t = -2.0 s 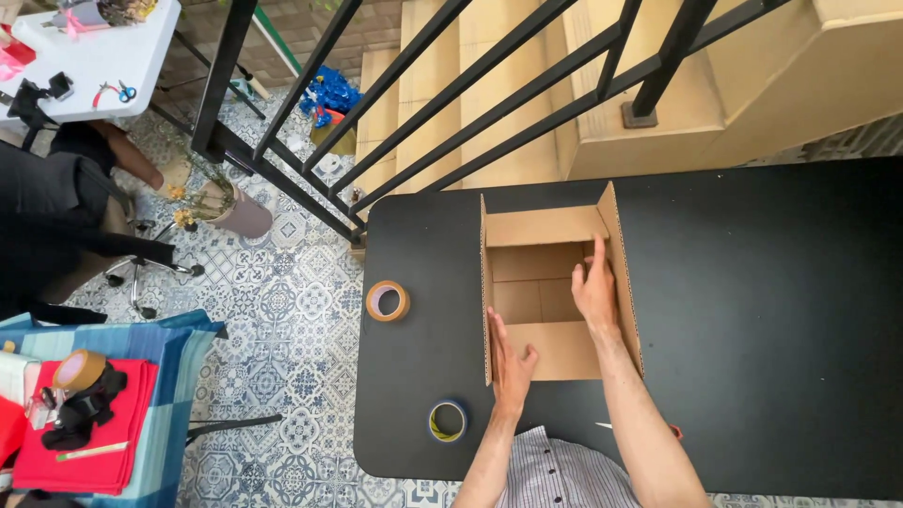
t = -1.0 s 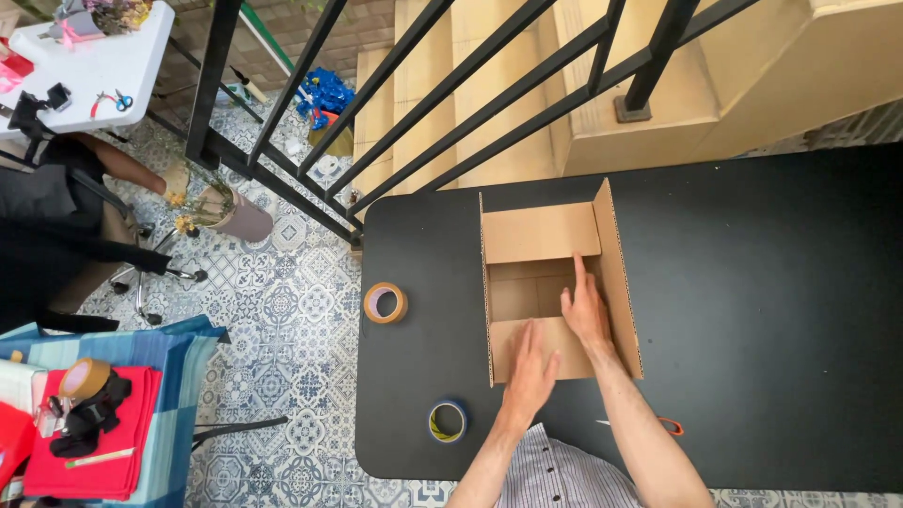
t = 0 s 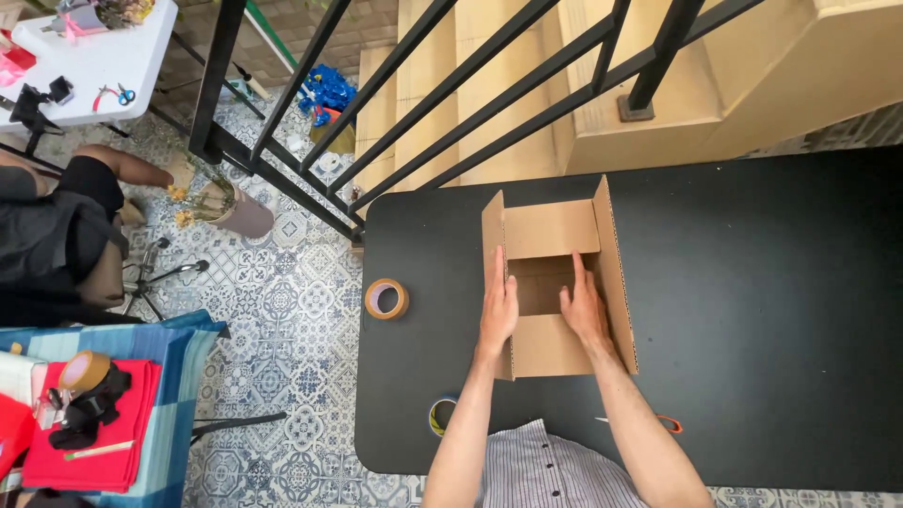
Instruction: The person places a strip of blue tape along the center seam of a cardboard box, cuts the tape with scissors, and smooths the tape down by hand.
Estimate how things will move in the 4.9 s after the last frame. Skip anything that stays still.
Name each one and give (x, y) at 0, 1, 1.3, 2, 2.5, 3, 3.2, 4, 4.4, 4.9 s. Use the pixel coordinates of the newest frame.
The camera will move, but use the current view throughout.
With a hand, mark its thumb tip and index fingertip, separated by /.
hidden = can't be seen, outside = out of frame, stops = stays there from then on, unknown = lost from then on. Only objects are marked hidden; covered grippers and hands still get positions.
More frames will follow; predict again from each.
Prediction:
blue tape roll: (446, 415) (446, 415) (446, 415) (446, 415) (446, 415) (446, 415) (446, 415) (446, 415) (446, 410) (483, 360)
left hand: (512, 279)/(502, 247) (544, 297)/(534, 266) (546, 300)/(537, 265) (526, 288)/(528, 266) (528, 291)/(529, 270) (560, 383)/(557, 348) (566, 387)/(565, 366) (474, 422)/(458, 419) (470, 418)/(463, 416) (503, 378)/(497, 365)
right hand: (565, 291)/(575, 250) (605, 261)/(618, 225) (615, 266)/(618, 235) (545, 290)/(547, 261) (538, 297)/(546, 269) (547, 324)/(545, 292) (557, 354)/(546, 327) (549, 380)/(543, 347) unknown

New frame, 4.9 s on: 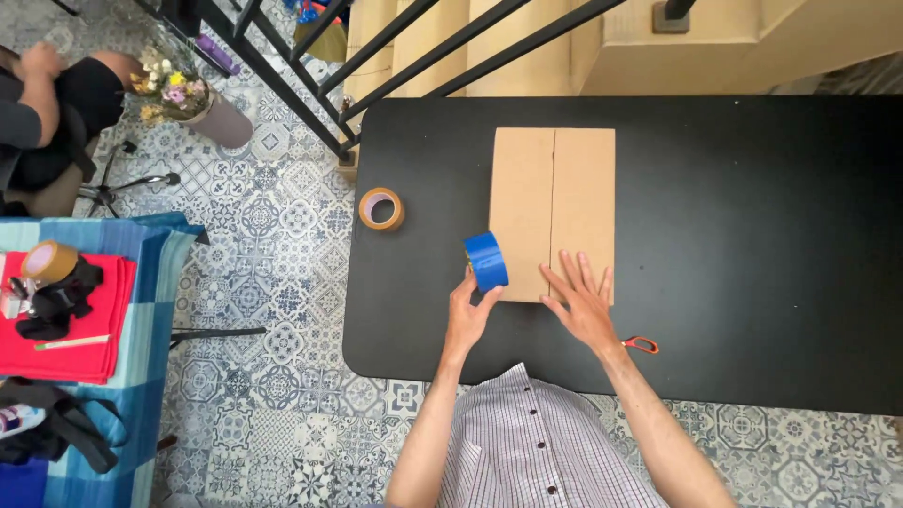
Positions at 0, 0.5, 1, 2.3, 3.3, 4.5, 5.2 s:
blue tape roll: (485, 262) (557, 245) (558, 247) (567, 235) (557, 207) (568, 154) (564, 156)
left hand: (501, 285)/(496, 272) (568, 273)/(567, 256) (566, 280)/(564, 268) (580, 277)/(569, 255) (559, 240)/(544, 253) (574, 174)/(571, 202) (558, 169)/(578, 195)
right hand: (540, 299)/(541, 266) (542, 299)/(576, 252) (565, 257)/(564, 241) (585, 244)/(588, 242) (566, 229)/(567, 229) (578, 84)/(578, 87) (558, 127)/(554, 132)

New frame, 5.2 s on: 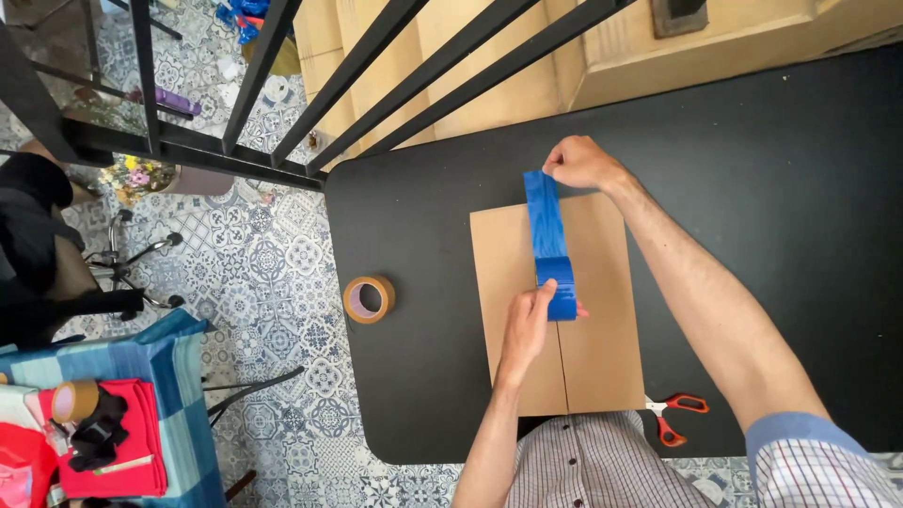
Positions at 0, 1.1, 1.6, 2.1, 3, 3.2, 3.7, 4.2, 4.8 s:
blue tape roll: (556, 289) (553, 295) (550, 295) (556, 297) (559, 319) (559, 324) (561, 338) (565, 364) (576, 418)
left hand: (553, 280)/(584, 309) (571, 319)/(567, 325) (540, 318)/(558, 314) (573, 430)/(566, 381) (573, 426)/(575, 381) (574, 424)/(575, 380) (576, 419)/(573, 376) (576, 412)/(571, 372) (570, 404)/(559, 372)
right hand: (550, 172)/(547, 174) (551, 179)/(534, 216) (633, 265)/(578, 282) (546, 329)/(541, 304) (553, 339)/(549, 320) (552, 341)/(550, 326) (554, 353)/(554, 338) (553, 381)/(556, 363) (560, 408)/(572, 433)

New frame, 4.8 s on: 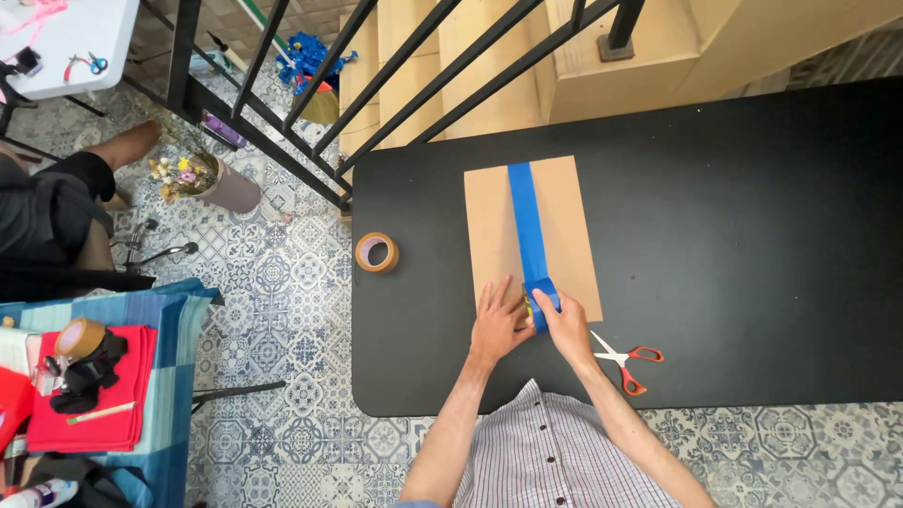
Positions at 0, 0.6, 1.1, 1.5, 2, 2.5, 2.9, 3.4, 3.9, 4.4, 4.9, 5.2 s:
blue tape roll: (542, 303) (544, 314) (540, 339) (544, 342) (548, 355) (549, 360) (550, 364) (550, 365) (549, 366) (546, 367) (546, 361) (544, 359)
left hand: (541, 332)/(533, 307) (537, 332)/(533, 303) (533, 333)/(531, 305) (529, 340)/(535, 303) (530, 335)/(535, 302) (532, 331)/(536, 297) (532, 333)/(537, 299) (531, 331)/(538, 295) (513, 313)/(522, 275) (547, 314)/(519, 271) (553, 320)/(519, 271) unknown
right hand: (529, 294)/(538, 318) (535, 321)/(540, 327) (536, 326)/(534, 348) (531, 358)/(535, 352) (538, 356)/(539, 367) (544, 369)/(543, 375) (542, 367)/(544, 377) (539, 367)/(546, 379) (542, 369)/(544, 379) (539, 368)/(539, 374) stops

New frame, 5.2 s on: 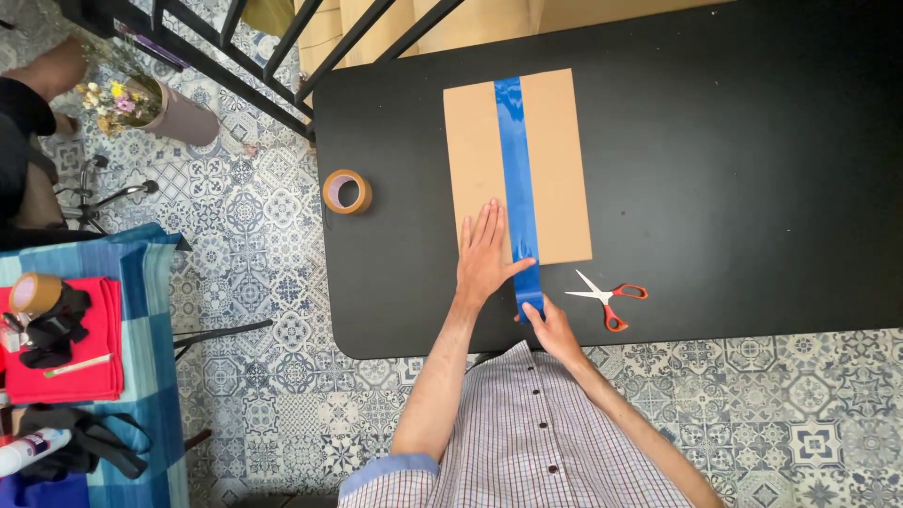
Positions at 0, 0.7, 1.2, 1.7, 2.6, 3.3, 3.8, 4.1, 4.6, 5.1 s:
blue tape roll: (529, 302) (528, 296) (525, 292) (522, 290) (522, 299) (522, 302) (509, 309) (475, 317) (439, 308) (440, 310)
red-handled scissors: (610, 298) (610, 298) (609, 298) (602, 304) (578, 289) (558, 282) (559, 292) (576, 300) (594, 294) (604, 291)
right hand: (520, 303)/(524, 308) (518, 300)/(521, 303) (609, 311)/(623, 290) (611, 324)/(619, 301) (594, 314)/(595, 296) (580, 298)/(577, 289) (577, 315)/(577, 301) (583, 329)/(587, 304) (601, 307)/(611, 286) (543, 286)/(535, 285)

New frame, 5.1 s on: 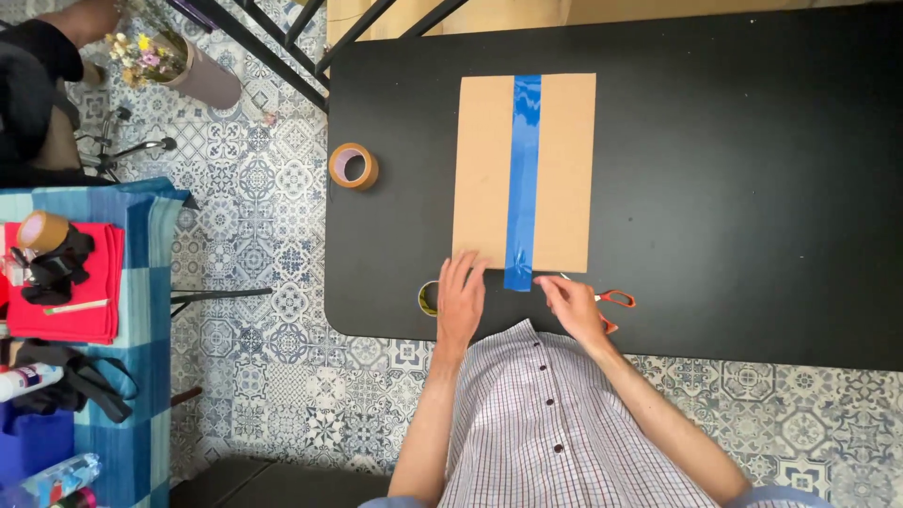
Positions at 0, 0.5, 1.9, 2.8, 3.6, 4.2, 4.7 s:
left hand: (476, 275)/(483, 260) (506, 266)/(508, 252) (528, 276)/(511, 259) (517, 273)/(510, 254) (482, 211)/(475, 183) (482, 214)/(476, 184) (477, 210)/(473, 177)
right hand: (545, 284)/(537, 283) (533, 284)/(531, 282) (528, 276)/(549, 261) (532, 272)/(550, 258) (507, 240)/(492, 215) (510, 133)/(500, 105) (588, 69)/(586, 43)

